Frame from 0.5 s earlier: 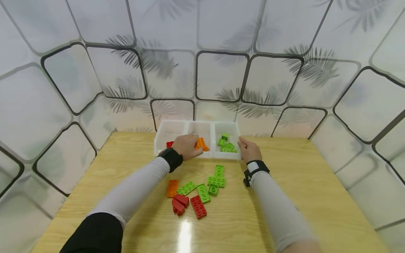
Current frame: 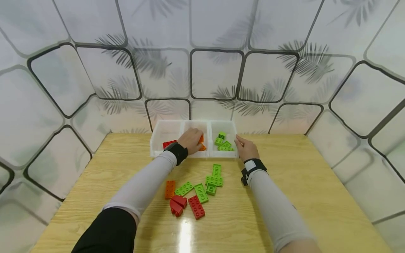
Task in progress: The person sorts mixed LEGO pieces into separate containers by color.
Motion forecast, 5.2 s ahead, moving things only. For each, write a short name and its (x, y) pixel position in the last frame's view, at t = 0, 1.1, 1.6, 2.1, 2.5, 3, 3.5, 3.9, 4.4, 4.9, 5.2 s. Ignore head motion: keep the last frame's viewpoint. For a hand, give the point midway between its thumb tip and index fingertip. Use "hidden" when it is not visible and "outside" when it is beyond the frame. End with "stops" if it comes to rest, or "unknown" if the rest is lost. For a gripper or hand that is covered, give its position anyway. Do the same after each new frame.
left hand: (201, 139) (196, 148) (176, 176) (171, 187) (170, 193) (164, 191) (184, 159) (202, 144) (203, 144) (195, 168) (189, 193)

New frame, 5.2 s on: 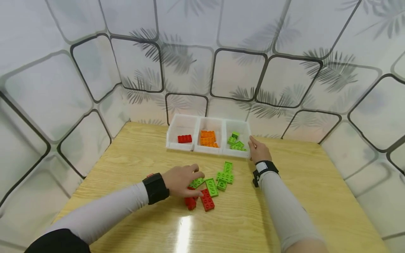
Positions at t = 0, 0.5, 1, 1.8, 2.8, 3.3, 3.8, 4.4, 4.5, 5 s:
curved red LEGO brick: (192, 190) (193, 196) hidden hidden (186, 130) stops
left hand: (203, 185) (196, 198) (195, 199) (185, 176) (187, 129) (170, 128) stops
right hand: (249, 137) (249, 138) (249, 138) (250, 138) (250, 139) (249, 139) (250, 139) (226, 171) (224, 175) (224, 180)

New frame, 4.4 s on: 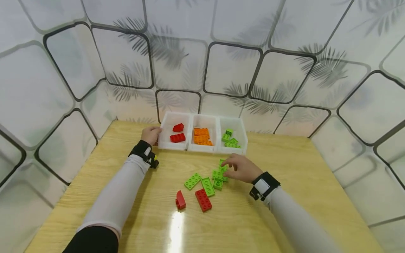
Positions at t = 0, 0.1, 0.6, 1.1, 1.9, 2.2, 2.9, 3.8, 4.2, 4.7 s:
flat green LEGO plate: (220, 176) (220, 176) (220, 177) hidden hidden hidden hidden (231, 142) stops
right hand: (222, 170) (220, 175) (220, 179) (217, 173) (229, 160) (227, 146) (226, 140) (224, 169) stops

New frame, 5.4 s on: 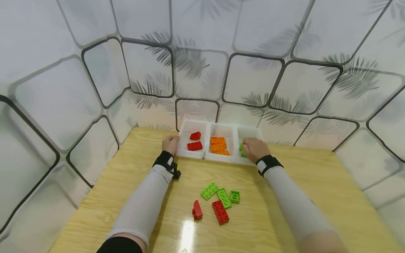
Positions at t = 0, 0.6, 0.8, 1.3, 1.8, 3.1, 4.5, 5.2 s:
curved red LEGO brick: (197, 210) (197, 210) (197, 210) (197, 210) (197, 214) hidden (197, 140) (197, 140)
right hand: (247, 146) (240, 143) (235, 146) (189, 207) (193, 217) (192, 147) (207, 167) (238, 201)

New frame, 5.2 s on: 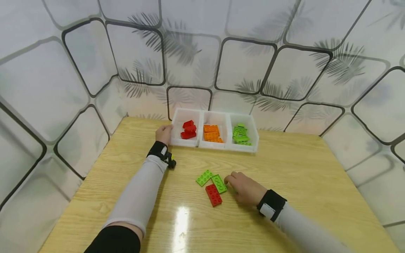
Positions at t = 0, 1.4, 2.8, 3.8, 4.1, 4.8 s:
flat green LEGO plate: (204, 178) (204, 178) (197, 173) hidden hidden hidden
right hand: (232, 188) (234, 132) (198, 174) (240, 135) stops

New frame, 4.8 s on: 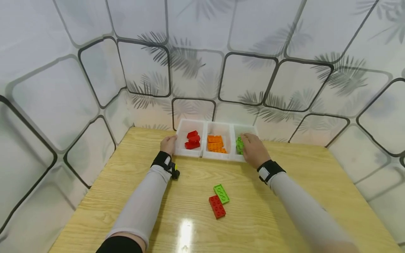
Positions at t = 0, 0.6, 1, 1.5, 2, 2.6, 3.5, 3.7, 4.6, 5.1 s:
flat red LEGO plate: (217, 207) (217, 207) (217, 213) hidden hidden hidden (191, 144) stops
flat green LEGO plate: (221, 194) (221, 194) (221, 194) (221, 194) (221, 194) (221, 194) (221, 194) (221, 194) (222, 194) (229, 188)
right hand: (241, 141) (208, 195) (210, 216) (209, 218) (203, 205) (185, 147) (192, 143) (197, 147) (220, 196) (225, 192)

